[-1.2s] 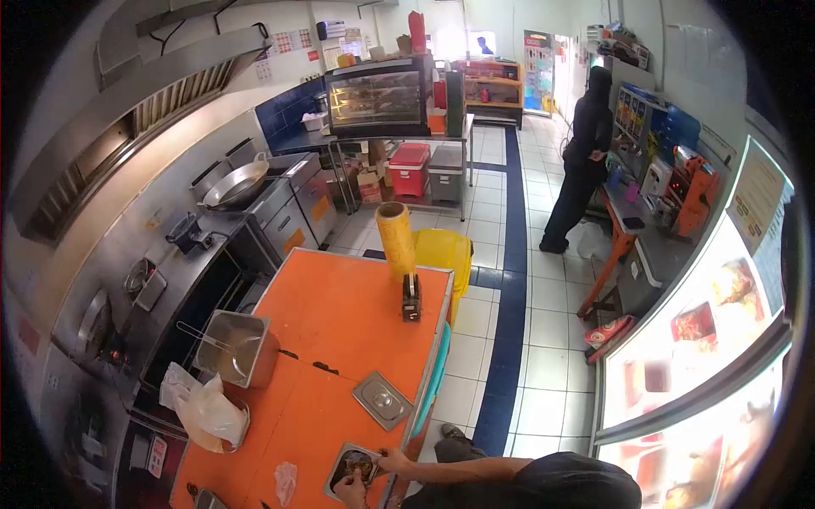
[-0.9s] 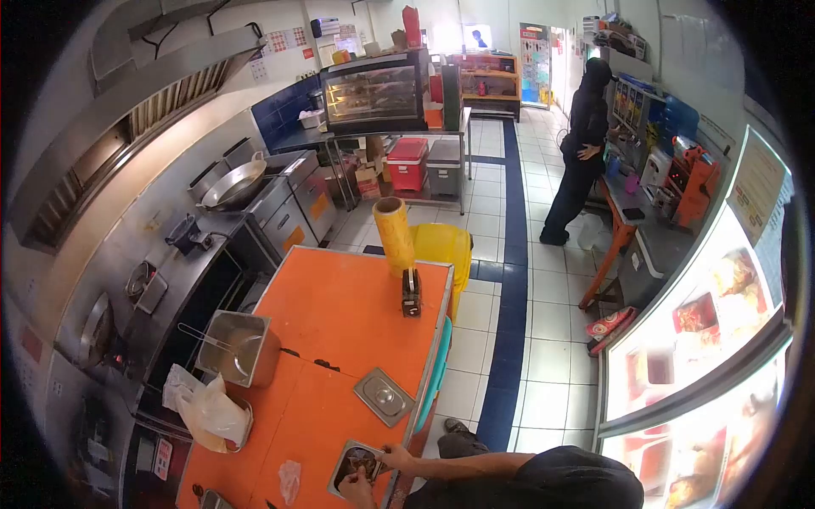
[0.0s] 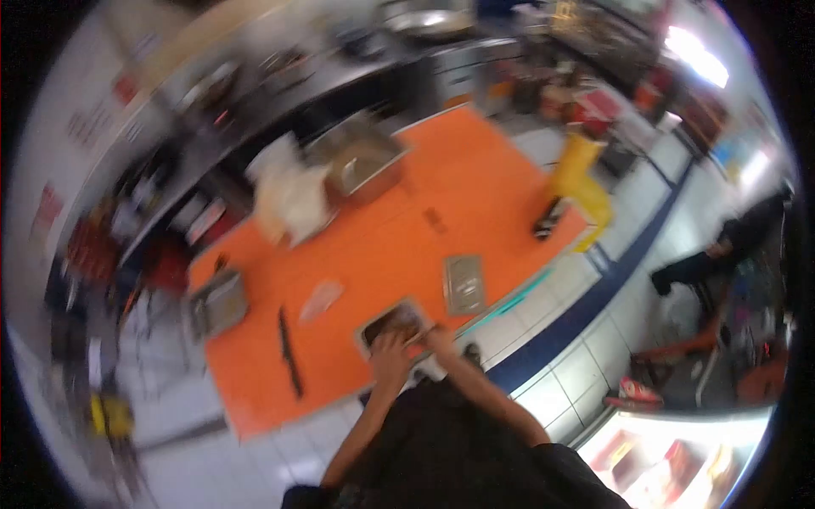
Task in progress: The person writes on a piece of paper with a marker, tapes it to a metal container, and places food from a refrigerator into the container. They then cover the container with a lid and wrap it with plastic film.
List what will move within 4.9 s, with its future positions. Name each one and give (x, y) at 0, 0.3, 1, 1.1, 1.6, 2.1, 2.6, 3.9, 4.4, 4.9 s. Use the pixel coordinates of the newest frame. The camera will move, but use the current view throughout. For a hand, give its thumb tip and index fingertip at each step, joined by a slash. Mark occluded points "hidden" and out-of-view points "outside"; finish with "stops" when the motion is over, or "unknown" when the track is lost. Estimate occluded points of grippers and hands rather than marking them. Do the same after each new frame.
small steel food container: (393, 330) (393, 330) (393, 330) (393, 330) (393, 330) (393, 330) (393, 330) (419, 302) (397, 302) (390, 272)
rectangular steel lid: (463, 284) (463, 284) (463, 284) (463, 284) (488, 288) (392, 331) (391, 330) (418, 299) (397, 298) (389, 269)
left hand: (408, 344)/(404, 329) (408, 342)/(399, 332) (418, 335)/(407, 319) (418, 337)/(410, 322) (399, 386)/(397, 380) (365, 340)/(350, 326) (377, 338)/(377, 319) (395, 296)/(401, 310) (371, 301)/(377, 314) (355, 302)/(357, 304)
right hand: (422, 324)/(423, 327) (423, 323)/(423, 321) (430, 317)/(431, 316) (450, 307)/(456, 304) (503, 301)/(503, 301) (423, 322)/(418, 319) (414, 313)/(414, 299) (444, 291)/(442, 279) (550, 185)/(559, 177) (575, 135)/(582, 123)

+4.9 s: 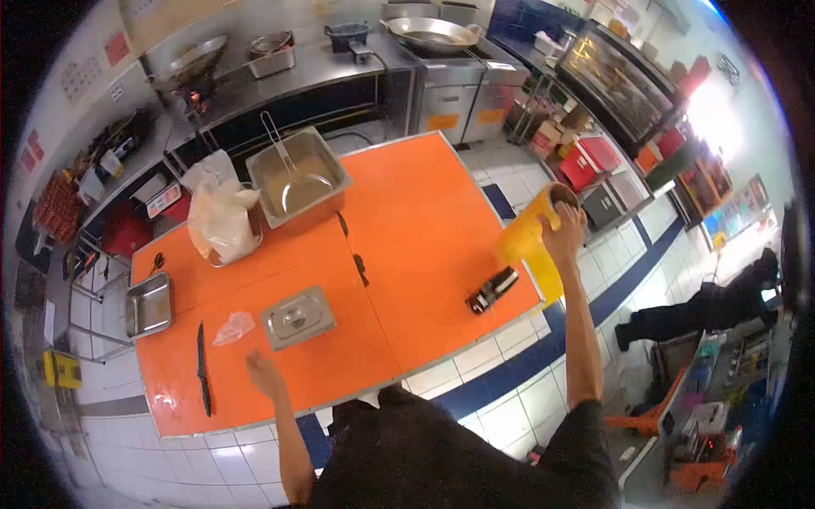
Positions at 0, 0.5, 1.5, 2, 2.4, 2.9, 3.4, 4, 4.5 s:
yellow plastic film roll: (535, 225) (424, 326) (379, 368) (408, 356) (428, 357) (377, 393) (371, 392) stops
left hand: (255, 349)/(260, 348) (312, 369)/(339, 365) (305, 399)/(321, 393) (371, 410)/(380, 404) (398, 338)/(388, 316) (329, 400)/(318, 386) (312, 402)/(302, 391) stops
right hand: (543, 213)/(556, 199) (479, 270)/(484, 256) (411, 333)/(411, 328) (390, 362)/(412, 351) (421, 374)/(446, 346) (412, 379)/(407, 346) (425, 364)/(422, 353) (427, 351)/(427, 345) (425, 357)/(427, 353)

